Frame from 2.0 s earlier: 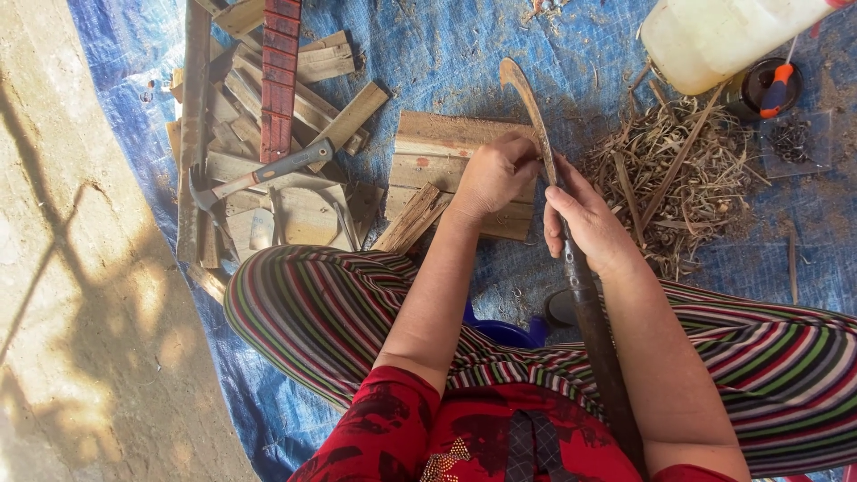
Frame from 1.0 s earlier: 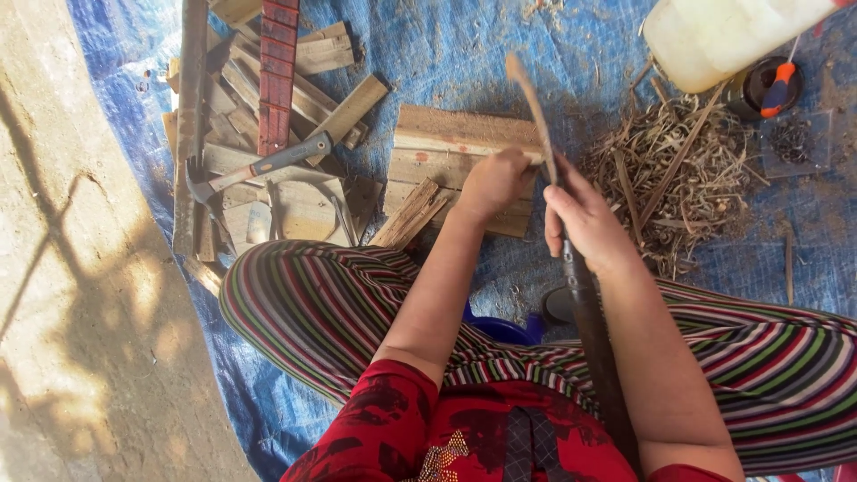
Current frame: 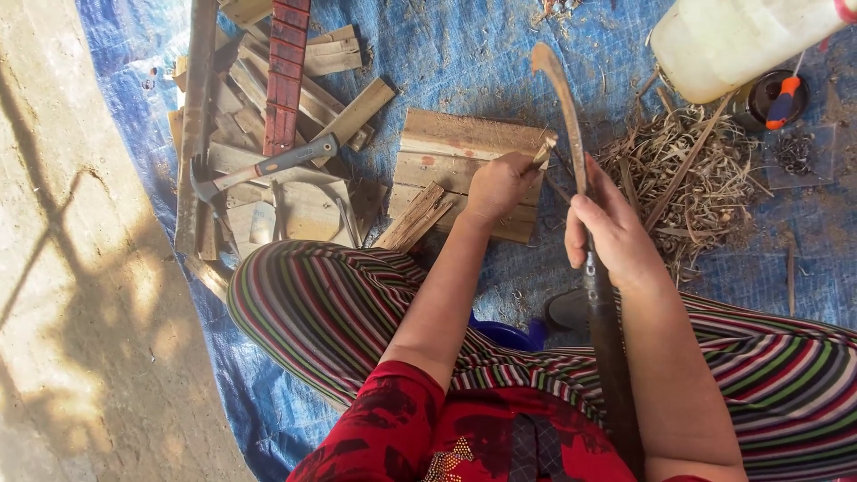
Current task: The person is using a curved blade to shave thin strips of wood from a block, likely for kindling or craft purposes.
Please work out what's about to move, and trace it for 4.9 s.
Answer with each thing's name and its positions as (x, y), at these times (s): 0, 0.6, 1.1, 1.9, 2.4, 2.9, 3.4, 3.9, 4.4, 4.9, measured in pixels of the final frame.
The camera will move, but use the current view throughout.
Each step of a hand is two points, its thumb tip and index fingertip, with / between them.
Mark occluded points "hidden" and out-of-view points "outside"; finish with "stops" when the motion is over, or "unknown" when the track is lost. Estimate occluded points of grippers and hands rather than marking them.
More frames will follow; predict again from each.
curved billhook with long dark handle: (591, 254) (630, 273) (657, 271) (560, 274) (574, 272) (574, 281) (553, 287) (559, 280) stops
thin pale wood strip: (542, 151) (573, 171) (597, 153) (566, 176) (531, 169) (507, 178) (508, 181) (520, 168) (515, 163) (525, 158)
left hand: (537, 173)/(530, 170) (581, 179)/(579, 173) (584, 172)/(586, 166) (577, 153)/(597, 134) (532, 152)/(541, 145) (507, 171)/(514, 168) (506, 174)/(511, 173) (519, 178)/(518, 167) (518, 173)/(514, 168) (494, 169)/(493, 162)
right hand: (576, 194)/(578, 153) (627, 201)/(663, 168) (672, 214)/(670, 172) (541, 277)/(580, 195) (556, 255)/(590, 189) (552, 225)/(543, 221) (524, 232)/(527, 244) (534, 216)/(527, 241) (536, 215)/(529, 227) (532, 215)/(530, 237)

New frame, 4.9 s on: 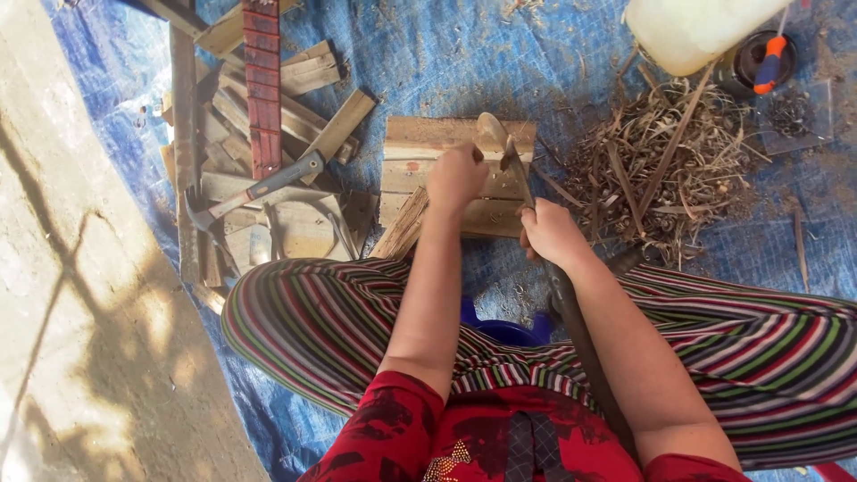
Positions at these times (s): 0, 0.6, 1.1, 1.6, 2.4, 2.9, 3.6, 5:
curved billhook with long dark handle: (553, 268) (548, 257) (573, 248) (551, 259) (561, 257) (558, 255) (580, 265) (645, 260)
thin pale wood strip: (508, 154) (499, 136) (497, 128) (502, 133) (515, 116) (523, 117) (530, 97) (621, 158)
left hand: (481, 168)/(479, 161) (502, 118)/(492, 132) (498, 111)/(485, 124) (494, 108)/(482, 119) (437, 89)/(439, 90) (494, 160)/(490, 124) (523, 144)/(534, 138) (590, 190)/(599, 183)
right hand: (521, 210)/(523, 231) (514, 194)/(512, 221) (540, 179)/(532, 206) (522, 203)/(520, 220) (525, 186)/(519, 225) (529, 196)/(515, 204) (557, 203)/(553, 196) (658, 195)/(627, 165)

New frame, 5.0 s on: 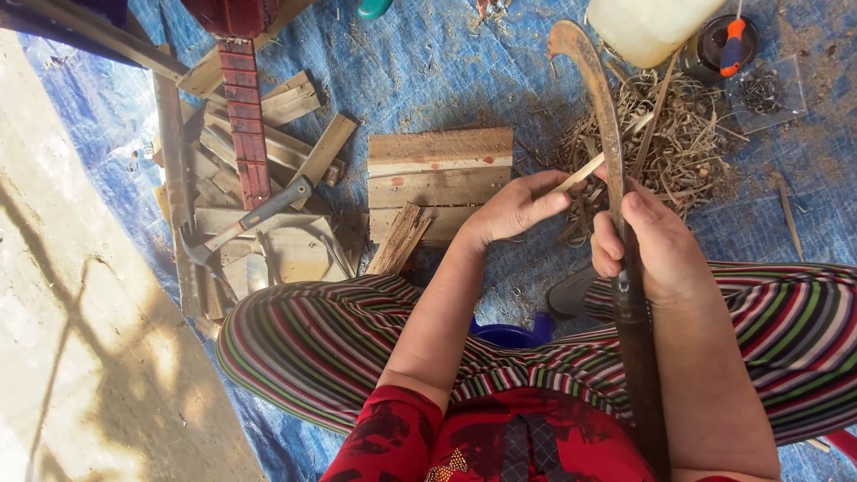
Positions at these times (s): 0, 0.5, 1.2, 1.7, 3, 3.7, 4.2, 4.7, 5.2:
curved billhook with long dark handle: (625, 261) (634, 243) (544, 276) (550, 271) (554, 276) (598, 260) (777, 325) (753, 338) (730, 346)
thin pale wood strip: (596, 161) (519, 132) (481, 166) (484, 159) (499, 154) (526, 124) (617, 168) hidden hidden
left hand: (568, 195)/(578, 186) (515, 165)/(518, 155) (481, 167)/(474, 168) (482, 173)/(476, 169) (491, 169)/(494, 168) (530, 166)/(536, 177) (584, 212)/(557, 169) (572, 255)/(548, 216) (532, 198)/(516, 165)
right hand: (630, 196)/(598, 168) (617, 200)/(596, 157) (505, 216)/(509, 212) (508, 213)/(521, 205) (515, 217)/(530, 206) (574, 200)/(575, 166) (824, 261)/(794, 242) (795, 257)/(771, 299) (763, 254)/(758, 282)

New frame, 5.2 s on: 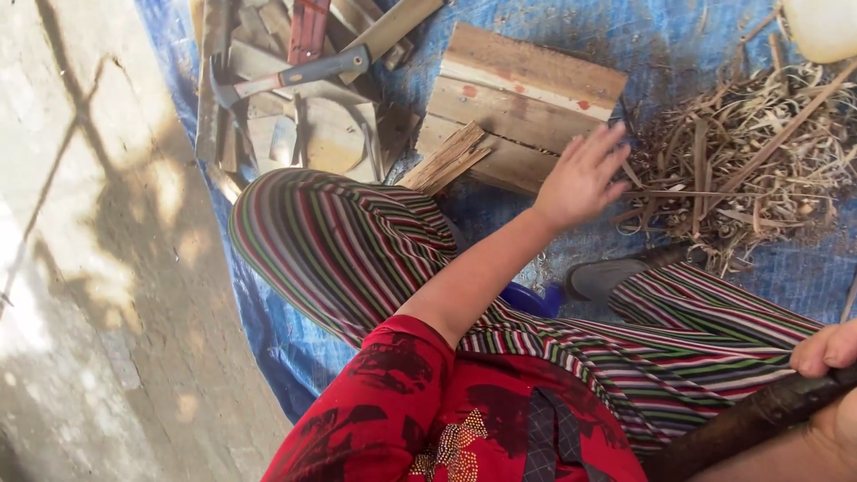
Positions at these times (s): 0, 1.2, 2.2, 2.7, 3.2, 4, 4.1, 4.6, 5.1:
curved billhook with long dark handle: (777, 404) (774, 267) (781, 275) (794, 290) outside outside outside outside outside
long split wooden plank: (445, 161) (513, 81) (500, 70) (510, 105) (491, 83) stops
brown wood strip: (699, 174) (699, 174) (699, 174) (699, 174) (699, 174) (699, 174) (699, 174) (744, 173) (780, 184)
left hand: (622, 180)/(624, 138) (575, 24)/outside (426, 130)/(431, 123) (423, 159)/(444, 155) (456, 100)/(460, 70) (705, 174)/(678, 177) (704, 177)/(678, 180) (740, 188)/(746, 169) (757, 187)/(780, 142)
right hand: outside/(843, 356) (755, 268)/(819, 182) (755, 271)/(796, 212) (766, 283)/(821, 214) outside (850, 338)/outside (851, 334)/outside (856, 349)/outside (816, 340)/outside

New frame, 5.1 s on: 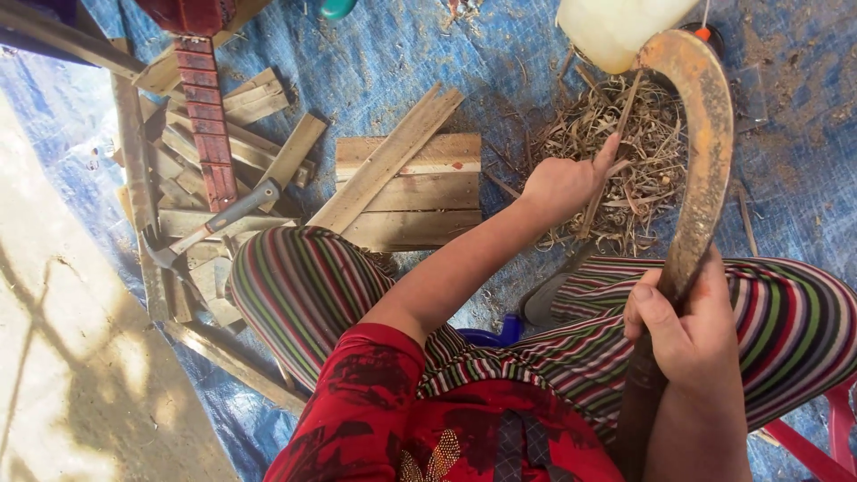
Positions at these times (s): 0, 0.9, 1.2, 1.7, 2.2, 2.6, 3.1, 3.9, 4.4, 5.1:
curved billhook with long dark handle: (676, 274) (614, 269) (623, 268) (626, 268) (643, 273) (564, 280) (495, 264) (488, 249) (496, 252) (501, 252)
brown wood strip: (613, 169) (556, 151) (534, 145) (558, 196) (544, 239) (532, 184) (467, 162) stops
left hand: (601, 176)/(599, 137) (533, 192)/(544, 139) (539, 168)/(539, 130) (548, 200)/(547, 137) (555, 205)/(554, 118) (522, 167)/(530, 160) (465, 170)/(466, 176) (457, 167)/(462, 174) (454, 183)/(457, 184) (459, 177)/(459, 177)
right hand: (645, 290)/(674, 227) (594, 268)/(612, 197) (605, 265)/(627, 194) (608, 265)/(643, 188) (628, 270)/(650, 199) (545, 279)/(543, 209) (453, 215)/(448, 170) (450, 210)/(448, 170) (456, 208)/(460, 175) (466, 207)/(470, 180)

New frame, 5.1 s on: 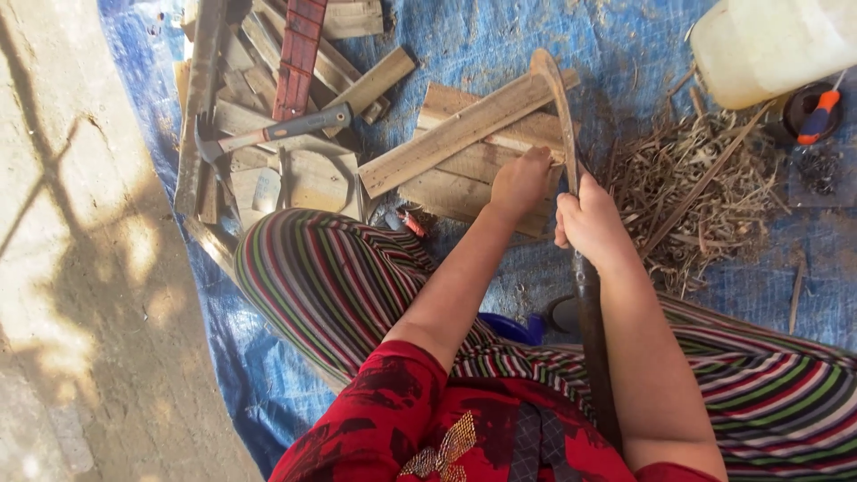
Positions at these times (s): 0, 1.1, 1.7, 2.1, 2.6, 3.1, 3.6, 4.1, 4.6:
curved billhook with long dark handle: (584, 254) (602, 251) (599, 255) (596, 261) (606, 273) (611, 272) (668, 289) (611, 277) (585, 276)
brown wood strip: (554, 158) (567, 161) (579, 165) (582, 166) (604, 169) (625, 158) (557, 131) (564, 172) (558, 172)
left hand: (545, 167)/(544, 168) (494, 153)/(498, 144) (563, 176)/(562, 162) (574, 170)/(566, 174) (589, 180)/(586, 178) (597, 186)/(595, 185) (567, 165)/(583, 157) (545, 175)/(562, 175) (551, 178)/(555, 183)
right hand: (566, 199)/(572, 173) (586, 190)/(592, 167) (583, 193)/(575, 215) (584, 200)/(582, 175) (598, 206)/(608, 165) (602, 207)/(616, 162) (677, 214)/(714, 180) (591, 208)/(600, 170) (558, 212)/(570, 178)

